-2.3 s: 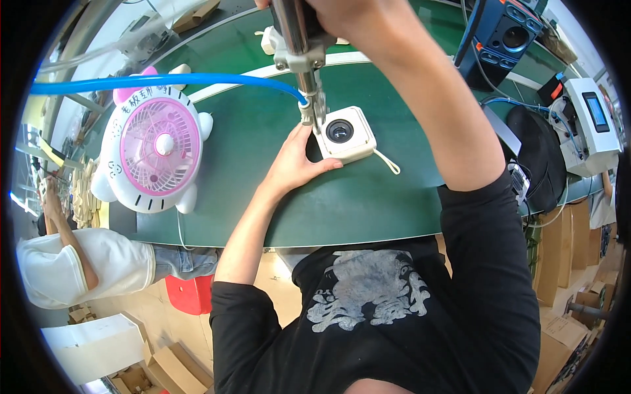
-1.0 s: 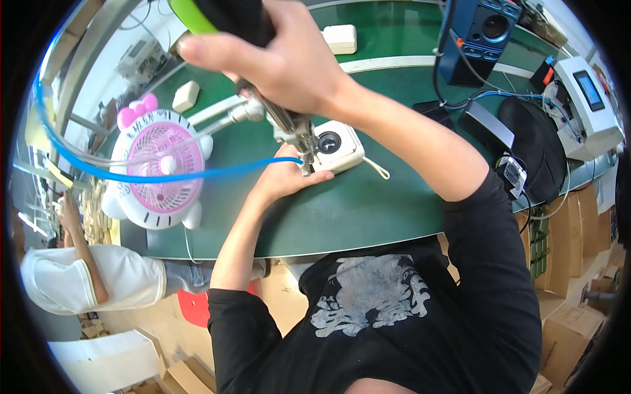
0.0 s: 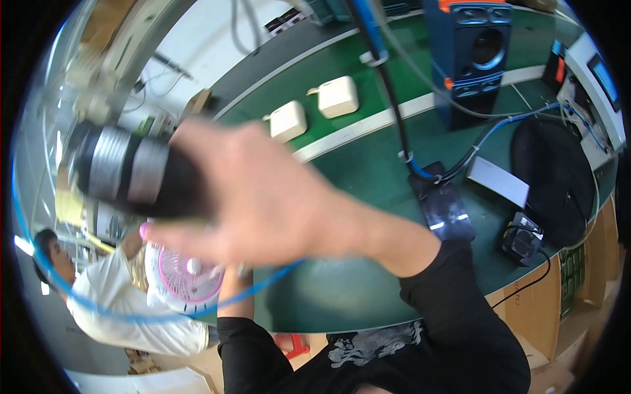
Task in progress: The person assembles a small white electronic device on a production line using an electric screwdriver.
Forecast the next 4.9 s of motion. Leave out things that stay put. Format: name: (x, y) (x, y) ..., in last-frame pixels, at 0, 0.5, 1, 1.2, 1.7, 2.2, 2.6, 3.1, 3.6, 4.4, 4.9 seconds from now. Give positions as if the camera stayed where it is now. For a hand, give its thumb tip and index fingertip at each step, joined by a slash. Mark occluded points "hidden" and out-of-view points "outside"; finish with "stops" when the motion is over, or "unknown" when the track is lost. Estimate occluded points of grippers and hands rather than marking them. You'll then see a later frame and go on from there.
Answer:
black and green electric screwdriver: (182, 187) (181, 233) (184, 224) (186, 222) (194, 194) (223, 166) (200, 172) (195, 204) (217, 211) (195, 307) (231, 253)
small white speaker with strap: (385, 115) (405, 63) (415, 65) stops
small white speaker with strap: (337, 97) (337, 97) (354, 90) (342, 97) (355, 84) (315, 231) (333, 227) (335, 229) (335, 232) (327, 230) (329, 239)
left hand: (295, 188)/(258, 146) (411, 85)/(383, 48) (371, 108)/(345, 75) (367, 107)/(349, 76) (359, 101)/(344, 70) (297, 236)/(310, 211) (311, 224)/(323, 210) (341, 257)/(311, 212) (338, 263)/(309, 217) (334, 263)/(307, 214) (332, 265)/(316, 227)
right hand: (168, 243)/(182, 169) (169, 286)/(181, 215) (162, 271)/(176, 191) (163, 268)/(177, 187) (168, 244)/(189, 176) (175, 212)/(194, 152) (136, 155)/(165, 140) (123, 177)/(154, 170) (168, 193)/(192, 196) (111, 302)/(148, 270) (183, 279)/(197, 243)

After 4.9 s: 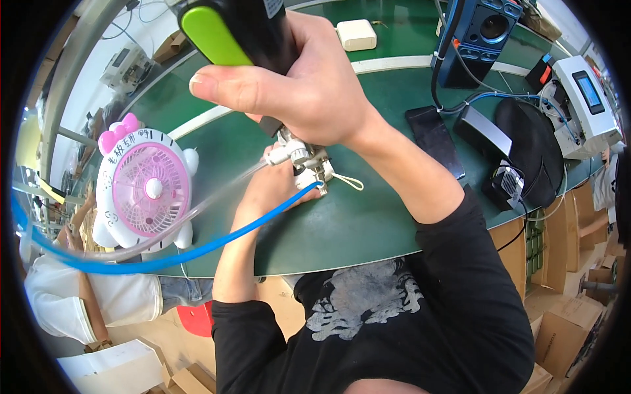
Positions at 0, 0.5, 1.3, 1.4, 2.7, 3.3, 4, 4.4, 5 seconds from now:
black and green electric screwdriver: (268, 84) (226, 68) (205, 103) (214, 107) (210, 129) outside (220, 24) (240, 21) (261, 18)
small white speaker with strap: (310, 171) (313, 161) (302, 162) (304, 162) (312, 176) (321, 158) (341, 35) (385, 22) (385, 22)
small white speaker with strap: (356, 35) (356, 35) (356, 35) (356, 35) (356, 35) (356, 35) (356, 35) (444, 21) (390, 23)
left hand: (315, 195)/(300, 152) (323, 186)/(293, 127) (314, 194)/(291, 147) (313, 195)/(291, 146) (314, 196)/(299, 174) (316, 187)/(309, 130) (334, 56)/(310, 22) (391, 36)/(413, 31) (408, 37)/(423, 30)

